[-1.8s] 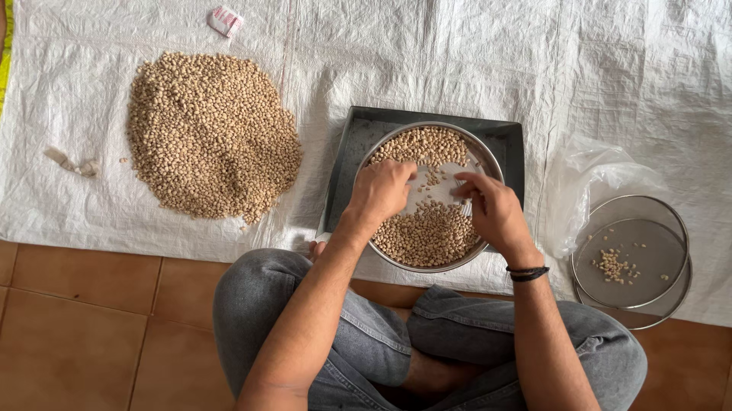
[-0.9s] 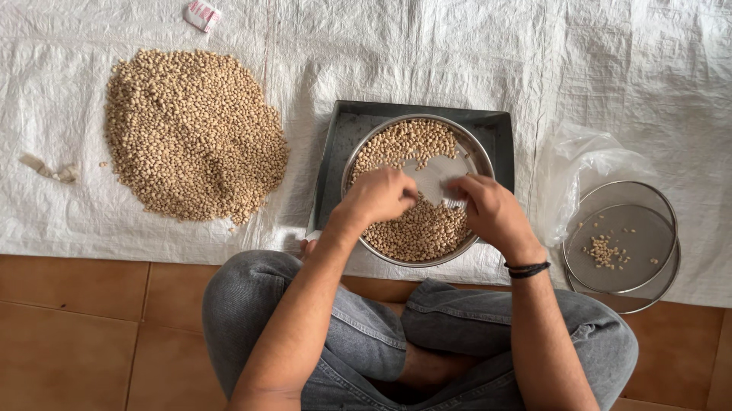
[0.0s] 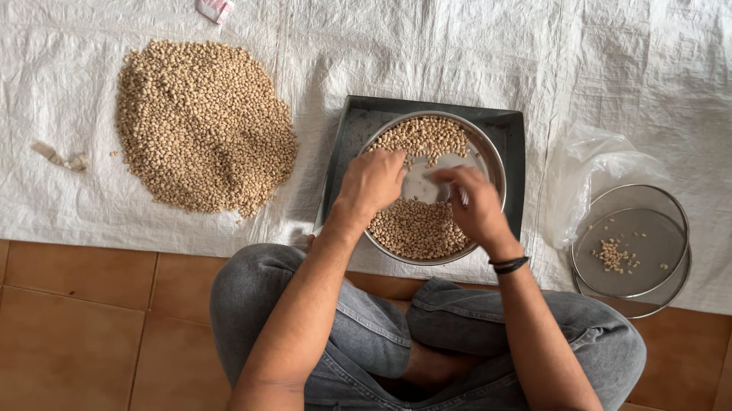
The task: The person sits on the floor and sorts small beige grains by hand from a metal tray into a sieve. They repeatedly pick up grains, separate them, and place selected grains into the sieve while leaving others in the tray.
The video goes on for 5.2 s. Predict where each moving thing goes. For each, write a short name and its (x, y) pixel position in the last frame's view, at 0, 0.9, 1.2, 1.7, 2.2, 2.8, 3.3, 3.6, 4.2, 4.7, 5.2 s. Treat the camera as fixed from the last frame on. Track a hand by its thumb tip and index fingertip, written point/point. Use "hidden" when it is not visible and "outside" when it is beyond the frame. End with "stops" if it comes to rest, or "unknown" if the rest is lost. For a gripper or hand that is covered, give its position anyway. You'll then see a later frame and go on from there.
left hand: (405, 168)/(398, 167) (398, 194)/(403, 192) (426, 179)/(423, 177) (416, 154)/(415, 165) (407, 154)/(421, 156) (401, 169)/(398, 174) (416, 191)/(414, 186) (398, 169)/(402, 166) (425, 180)/(424, 181) (424, 195)/(424, 197) (350, 116)/(376, 124)
right hand: (450, 186)/(434, 178) (462, 186)/(444, 169) (463, 183)/(447, 167) (458, 188)/(449, 158) (458, 184)/(444, 159) (480, 178)/(464, 168) (449, 190)/(438, 172) (471, 181)/(464, 156) (469, 194)/(457, 194) (452, 195)/(444, 167) (470, 184)/(451, 168)

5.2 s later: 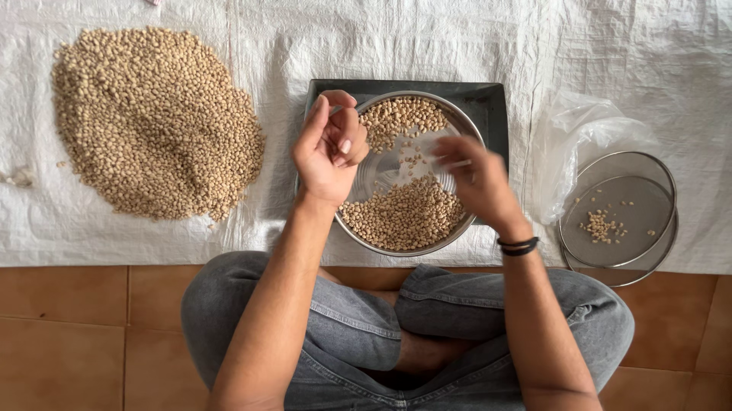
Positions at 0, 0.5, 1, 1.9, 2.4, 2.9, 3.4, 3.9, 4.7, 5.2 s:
left hand: (317, 102)/(348, 108) (397, 153)/(393, 155) (391, 172)/(399, 153) (411, 184)/(415, 183) (403, 182)/(407, 178) (387, 150)/(384, 147) (384, 156)/(390, 139) (378, 145)/(380, 134) (388, 160)/(388, 133) (393, 158)/(393, 150)
right hand: (457, 162)/(435, 147) (448, 159)/(428, 153) (437, 171)/(420, 156) (450, 161)/(435, 150) (431, 176)/(415, 162) (451, 161)/(438, 145) (457, 156)/(442, 138) (447, 150)/(425, 122) (447, 148)/(435, 124) (423, 166)/(405, 141)

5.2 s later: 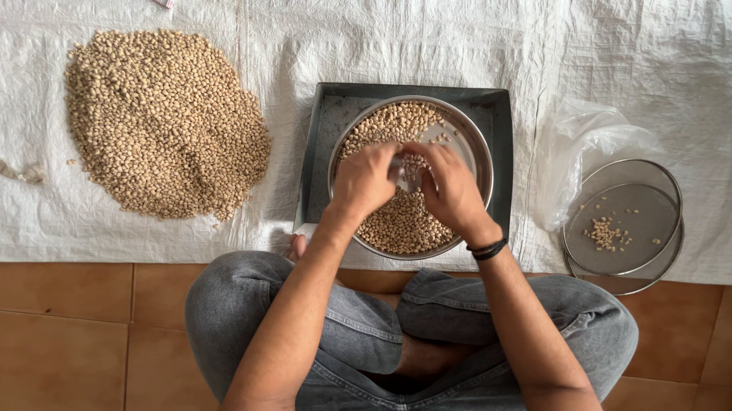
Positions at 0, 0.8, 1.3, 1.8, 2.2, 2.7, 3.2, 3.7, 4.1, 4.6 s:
left hand: (396, 162)/(397, 154) (388, 167)/(389, 155) (399, 133)/(407, 130) (406, 145)/(408, 162) (380, 166)/(378, 153) (411, 171)/(412, 168) (402, 174)/(401, 174) (395, 164)/(397, 151) (400, 143)/(401, 149) (401, 143)/(413, 173)
right hand: (427, 171)/(409, 145) (434, 168)/(413, 143) (484, 152)/(476, 123) (471, 153)/(459, 118) (468, 162)/(448, 130) (489, 151)/(483, 118) (464, 151)/(459, 140) (433, 155)/(424, 145) (430, 155)/(433, 156) (446, 154)/(442, 146)

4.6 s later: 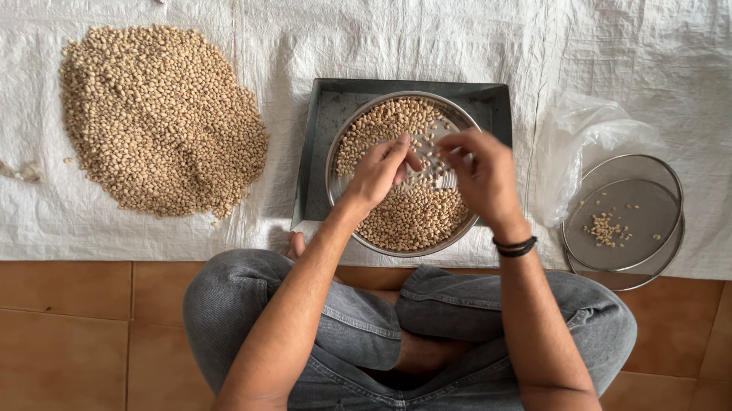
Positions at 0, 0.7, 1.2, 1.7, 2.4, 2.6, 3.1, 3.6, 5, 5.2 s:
small batch of beige grains: (407, 195) (409, 197) (409, 196) (408, 196) (403, 194) (405, 194) (407, 196) (407, 194) (384, 203) (386, 203)
left hand: (400, 141)/(413, 171) (391, 154)/(404, 141) (392, 156)/(400, 149) (385, 157)/(386, 148) (395, 134)/(395, 140) (387, 138)/(393, 149) (382, 159)/(384, 152) (393, 172)/(394, 174) (270, 104)/(297, 142) (274, 99)/(298, 133)
right hand: (446, 151)/(441, 143) (462, 154)/(462, 149) (452, 160)/(451, 155) (458, 160)/(444, 160) (434, 172)/(412, 164) (446, 170)/(425, 164) (436, 173)/(424, 166) (427, 169)/(416, 160) (401, 187)/(380, 185) (394, 184)/(375, 176)

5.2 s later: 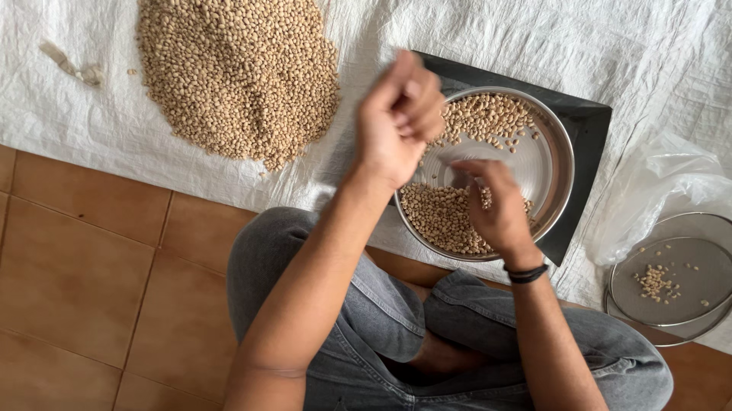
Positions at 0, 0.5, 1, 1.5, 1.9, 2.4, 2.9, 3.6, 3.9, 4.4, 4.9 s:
small batch of beige grains: (455, 194) (463, 191) (503, 207) (466, 194) (471, 195) (465, 194) (472, 192) (473, 192) (479, 193) (464, 192) (480, 192)
left hand: (392, 54)/(404, 98) (438, 64)/(444, 110) (446, 65)/(448, 101) (458, 62)/(458, 99) (489, 92)/(478, 125) (456, 69)/(441, 105) (471, 76)/(451, 113) (475, 83)/(458, 118) (487, 90)/(461, 122) (489, 95)/(462, 125) (492, 103)/(469, 128)
right hand: (468, 177)/(453, 164) (498, 166)/(487, 154) (433, 175)/(416, 163) (508, 174)/(507, 164) (495, 174)/(481, 159) (472, 188)/(453, 178) (546, 174)/(552, 143) (493, 171)/(491, 149) (560, 167)/(559, 147) (462, 191)/(451, 174) (551, 171)/(557, 139)

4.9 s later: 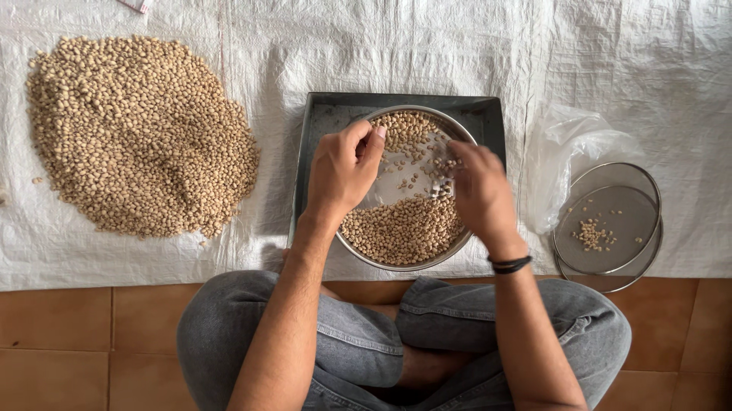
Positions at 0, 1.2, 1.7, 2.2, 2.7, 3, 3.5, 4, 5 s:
left hand: (381, 129)/(370, 155) (387, 147)/(379, 165) (396, 152)/(405, 185) (395, 162)/(386, 173) (398, 164)/(388, 175) (404, 159)/(401, 182) (389, 152)/(382, 167) (322, 166)/(322, 183) (363, 181)/(364, 184)
right hand: (458, 170)/(452, 142) (423, 166)/(430, 160) (424, 180)/(421, 175) (418, 171)/(413, 169) (422, 171)/(418, 167) (431, 166)/(430, 167) (489, 161)/(482, 152) (456, 171)/(458, 166) (453, 159)/(444, 148)

